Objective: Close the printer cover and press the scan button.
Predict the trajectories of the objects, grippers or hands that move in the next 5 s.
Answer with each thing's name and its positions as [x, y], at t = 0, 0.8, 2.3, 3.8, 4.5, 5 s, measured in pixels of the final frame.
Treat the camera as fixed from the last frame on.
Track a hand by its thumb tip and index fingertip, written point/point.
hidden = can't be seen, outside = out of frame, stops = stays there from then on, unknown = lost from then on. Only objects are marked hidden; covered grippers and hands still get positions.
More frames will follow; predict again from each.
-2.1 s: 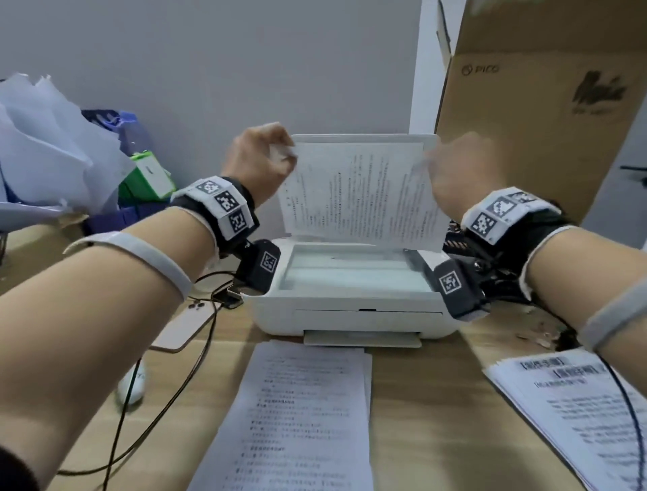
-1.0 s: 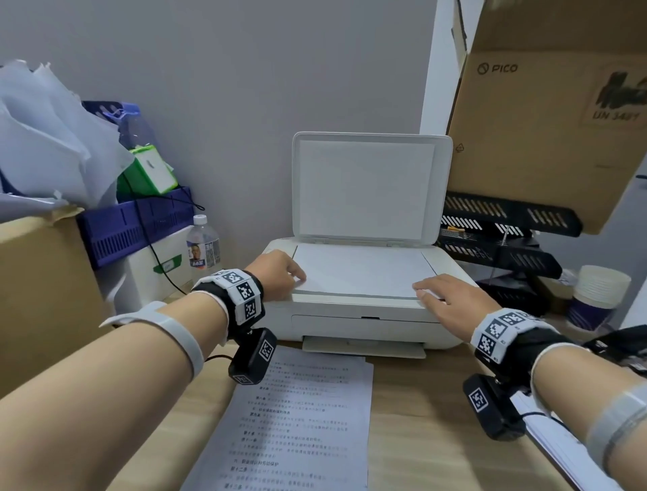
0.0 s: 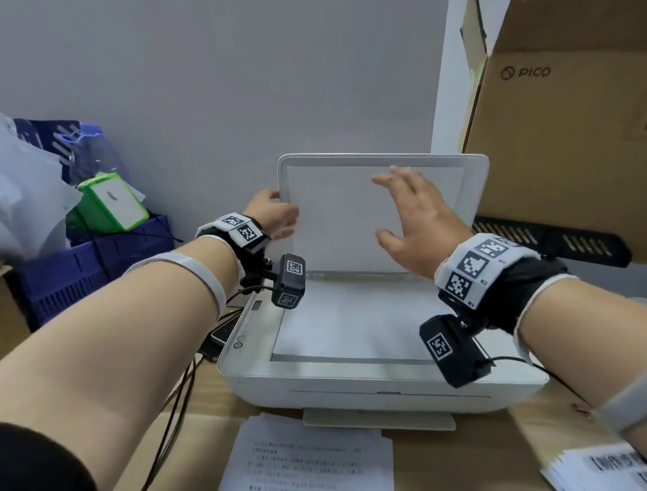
white printer cover: [376, 215] [383, 317] [386, 325] stops
left hand: [295, 216]/[289, 200] [231, 346]/[257, 323] [231, 354]/[250, 321] [234, 339]/[252, 326] [239, 344]/[255, 329] [239, 351]/[253, 329]
right hand: [381, 229]/[378, 177] [341, 349]/[343, 329] [369, 342]/[363, 333] [371, 342]/[365, 333] [369, 342]/[365, 334] [348, 365]/[359, 328]

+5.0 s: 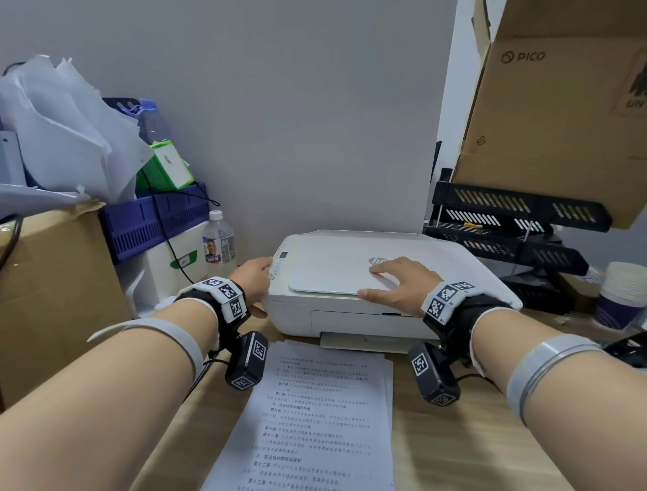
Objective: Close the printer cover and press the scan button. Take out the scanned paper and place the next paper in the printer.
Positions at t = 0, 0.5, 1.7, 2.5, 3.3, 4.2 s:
white printer cover: [391, 264] [385, 261] [384, 181] stops
printed paper sheet: hidden hidden [377, 193] [407, 183] outside outside
left hand: [271, 282]/[283, 268] [267, 281]/[284, 280] [325, 190]/[322, 187] [339, 175]/[344, 205] [566, 321]/[571, 322] [466, 359]/[474, 360]
right hand: [360, 289]/[369, 269] [361, 287]/[364, 277] [382, 297]/[382, 268] [456, 222]/[469, 239] outside [464, 395]/[459, 393]

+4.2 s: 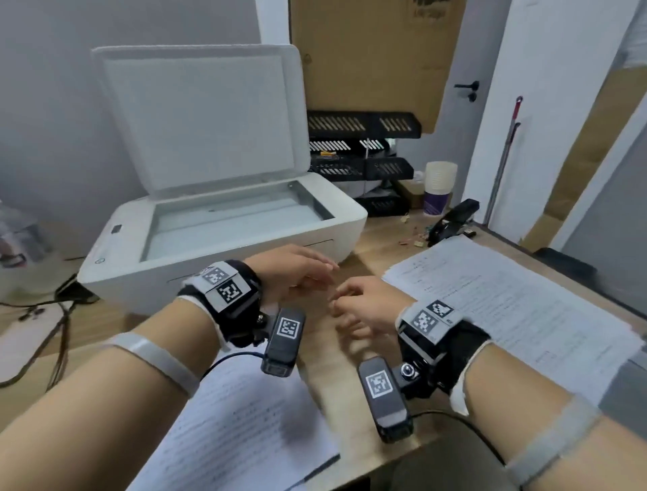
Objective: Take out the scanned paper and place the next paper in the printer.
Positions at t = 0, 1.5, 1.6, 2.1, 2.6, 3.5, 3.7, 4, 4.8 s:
printed paper sheet: [238, 430] [208, 343] [186, 279] [204, 115] [245, 209] [236, 212] stops
left hand: [330, 276]/[338, 274] [149, 233]/[146, 229] [120, 189]/[115, 182] [80, 65]/[105, 57] [188, 227]/[198, 224] [162, 240]/[176, 238] [165, 242]/[177, 240] [137, 174]/[147, 178] [110, 139]/[116, 129]
right hand: [335, 306]/[331, 306] [241, 282]/[250, 281] [268, 239]/[274, 245] [293, 65]/[279, 72] [303, 210]/[297, 210] [304, 213]/[310, 222] [304, 213]/[308, 219] [272, 168]/[275, 169] [204, 111]/[176, 62]

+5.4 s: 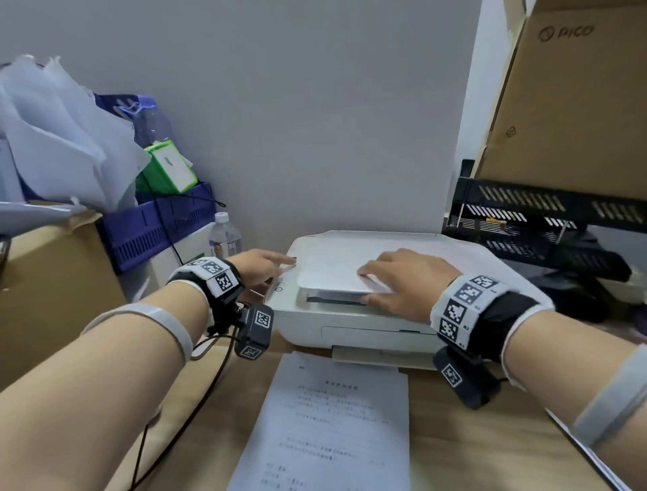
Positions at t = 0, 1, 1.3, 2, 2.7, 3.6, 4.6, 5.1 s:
white printer cover: [402, 263] [408, 275] [408, 275] [408, 275] [408, 275] [408, 275] [408, 275] [402, 268]
left hand: [280, 275]/[299, 264] [279, 268]/[287, 270] [274, 272]/[287, 274] [275, 268]/[284, 261] stops
right hand: [361, 295]/[361, 275] [375, 288]/[371, 274] [375, 288]/[371, 273] [375, 289]/[371, 275] [376, 289]/[371, 275] [375, 289]/[371, 274] [368, 309]/[370, 280] [369, 299]/[382, 288]

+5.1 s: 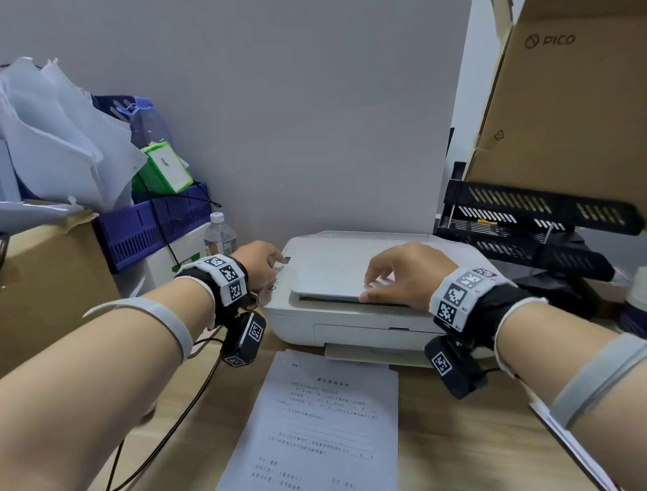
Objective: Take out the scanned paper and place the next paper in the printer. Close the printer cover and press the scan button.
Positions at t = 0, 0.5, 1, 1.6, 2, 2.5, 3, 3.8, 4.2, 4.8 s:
white printer cover: [390, 266] [399, 196] [393, 179] stops
printed paper sheet: hidden [385, 271] [385, 271] [375, 284] [453, 226] outside outside outside stops
printed form sheet: [320, 423] [320, 423] [320, 423] [320, 423] [320, 423] [320, 423] [320, 423] [317, 475] [305, 479] [305, 476]
left hand: [279, 270]/[281, 260] [311, 207]/[315, 208] [320, 197]/[324, 189] [327, 227]/[340, 224] [374, 174]/[391, 221] [597, 318]/[599, 300] [611, 430]/[598, 389] [338, 381]/[339, 365] [304, 396]/[311, 369] [317, 380]/[325, 352]
right hand: [358, 296]/[371, 286] [405, 162]/[401, 153] [409, 277]/[411, 265] [423, 337]/[417, 291] [570, 254]/[576, 274] outside outside [390, 424]/[402, 432] [367, 432]/[382, 432] [382, 423]/[382, 426]

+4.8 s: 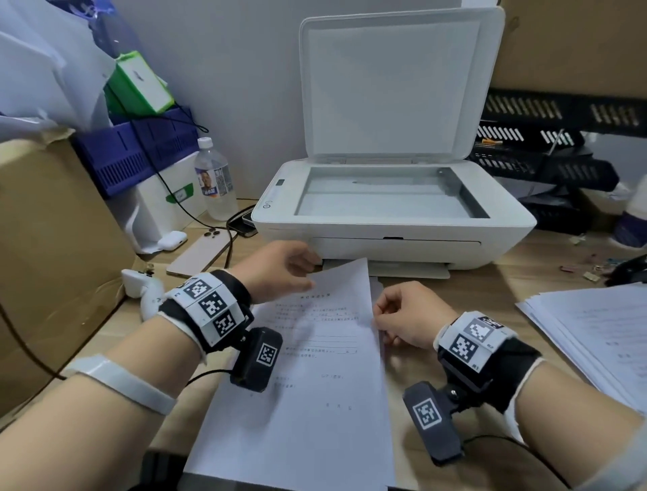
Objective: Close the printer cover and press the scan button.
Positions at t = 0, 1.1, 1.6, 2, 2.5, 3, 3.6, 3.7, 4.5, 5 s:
white printer cover: [395, 86] [395, 86] [395, 86] [395, 86] [395, 86] [394, 82] [395, 93] [397, 103] [393, 184] [393, 184]
printed form sheet: [308, 370] [395, 82] [388, 191] [384, 190] [385, 189] [380, 187] [380, 187] [380, 187] hidden hidden
left hand: [316, 287]/[322, 263] [307, 35]/[302, 29] [293, 196]/[322, 200] [281, 194]/[322, 200] [285, 195]/[326, 200] [312, 111]/[304, 91] [302, 94]/[305, 100] [294, 104]/[302, 109] [263, 198]/[280, 189] [259, 194]/[278, 190]
right hand: [377, 323]/[377, 325] [517, 33]/[486, 21] [466, 197]/[452, 196] [466, 200]/[451, 195] [465, 201]/[452, 193] [398, 128]/[404, 109] [379, 95]/[386, 19] [376, 97]/[374, 43] [376, 197]/[372, 198] [377, 199]/[370, 196]

